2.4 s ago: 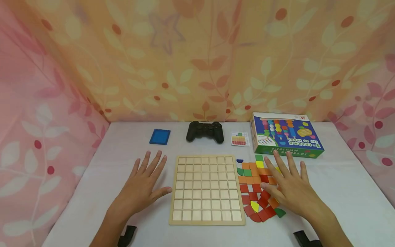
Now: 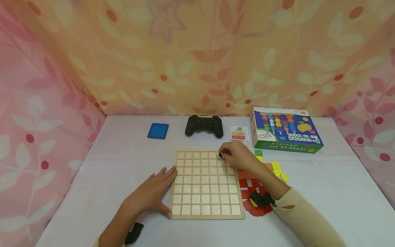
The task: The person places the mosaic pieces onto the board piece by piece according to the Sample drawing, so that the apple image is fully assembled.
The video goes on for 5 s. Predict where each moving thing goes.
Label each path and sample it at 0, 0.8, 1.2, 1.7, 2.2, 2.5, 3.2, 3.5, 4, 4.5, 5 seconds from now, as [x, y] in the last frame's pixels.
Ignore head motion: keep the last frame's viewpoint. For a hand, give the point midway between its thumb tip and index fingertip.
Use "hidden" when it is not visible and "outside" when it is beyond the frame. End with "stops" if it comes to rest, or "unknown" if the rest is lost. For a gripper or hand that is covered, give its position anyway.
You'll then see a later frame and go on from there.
dark blue semicircle tile: [220, 155] [194, 162] stops
green quarter-circle tile: [240, 166] [240, 166] [240, 166] [240, 166] [240, 166] [240, 166] [239, 167] [239, 167] [241, 167] [235, 155] [213, 148]
right hand: [220, 155] [195, 163] [195, 163] [198, 165] [201, 164] [232, 157] [238, 169] [240, 168] [244, 170] [234, 157] [212, 148]

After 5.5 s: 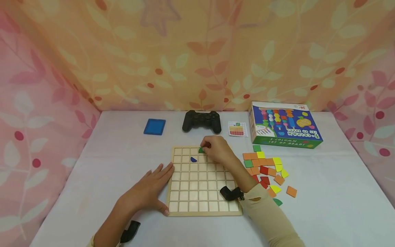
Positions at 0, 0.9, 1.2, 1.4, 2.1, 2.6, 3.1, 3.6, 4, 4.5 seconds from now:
green square tile: [257, 148] [257, 148] [257, 148] [257, 148] [248, 146] [221, 148] [208, 151] stops
right hand: [201, 149] [220, 141] [244, 147] [259, 150] [250, 150] [223, 153] [210, 153] [226, 159] [268, 196] [272, 211]

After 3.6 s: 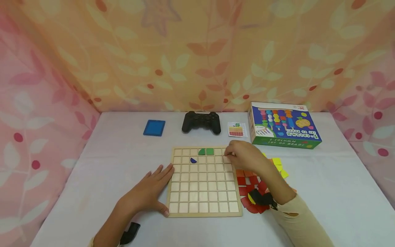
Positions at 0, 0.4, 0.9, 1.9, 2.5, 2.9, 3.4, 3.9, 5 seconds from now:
green quarter-circle tile: [277, 202] [277, 202] [278, 204] [260, 181] [228, 167] [209, 161] stops
right hand: [226, 160] [268, 196] [272, 211] [257, 183] [226, 168] [209, 162] [207, 158] [204, 156] [247, 165]

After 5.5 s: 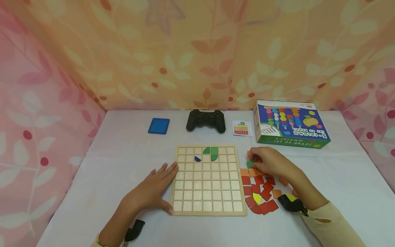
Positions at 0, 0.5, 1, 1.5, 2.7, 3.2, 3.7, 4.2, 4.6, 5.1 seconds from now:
green square tile: [251, 164] [230, 155] [207, 156] hidden [207, 158] stops
yellow quarter-circle tile: [290, 174] [290, 174] [290, 174] [290, 174] [289, 171] [292, 175] [291, 172] [255, 159] [229, 156] [197, 162]
right hand: [250, 165] [230, 156] [207, 157] [206, 163] [288, 175] [292, 177] [290, 175] [256, 159] [227, 154] [198, 162]

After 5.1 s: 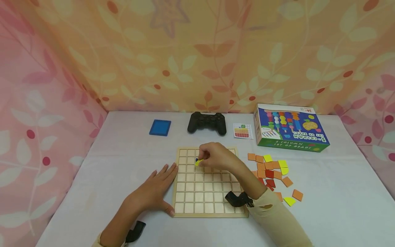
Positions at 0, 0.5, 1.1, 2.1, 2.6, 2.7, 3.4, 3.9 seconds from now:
yellow quarter-circle tile: [198, 163] [181, 166] stops
yellow square tile: [283, 164] [283, 164] [283, 164] [282, 163] [282, 163] [282, 163] [281, 164] [239, 156]
right hand: [199, 164] [182, 167] [183, 171] [257, 152] [286, 167] [285, 167] [284, 165] [242, 156]

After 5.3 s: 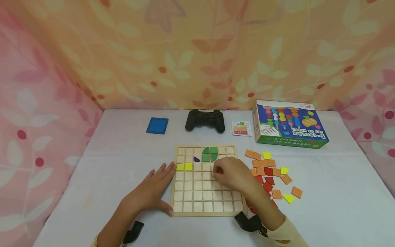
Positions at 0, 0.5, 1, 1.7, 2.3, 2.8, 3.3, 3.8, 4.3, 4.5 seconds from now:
yellow mosaic tile: hidden [258, 199] [260, 195] [244, 181] [205, 166] [195, 167] stops
right hand: [214, 178] [254, 203] [256, 199] [240, 180] [203, 166] [196, 168] [217, 161] [279, 166] [283, 172] [282, 170]

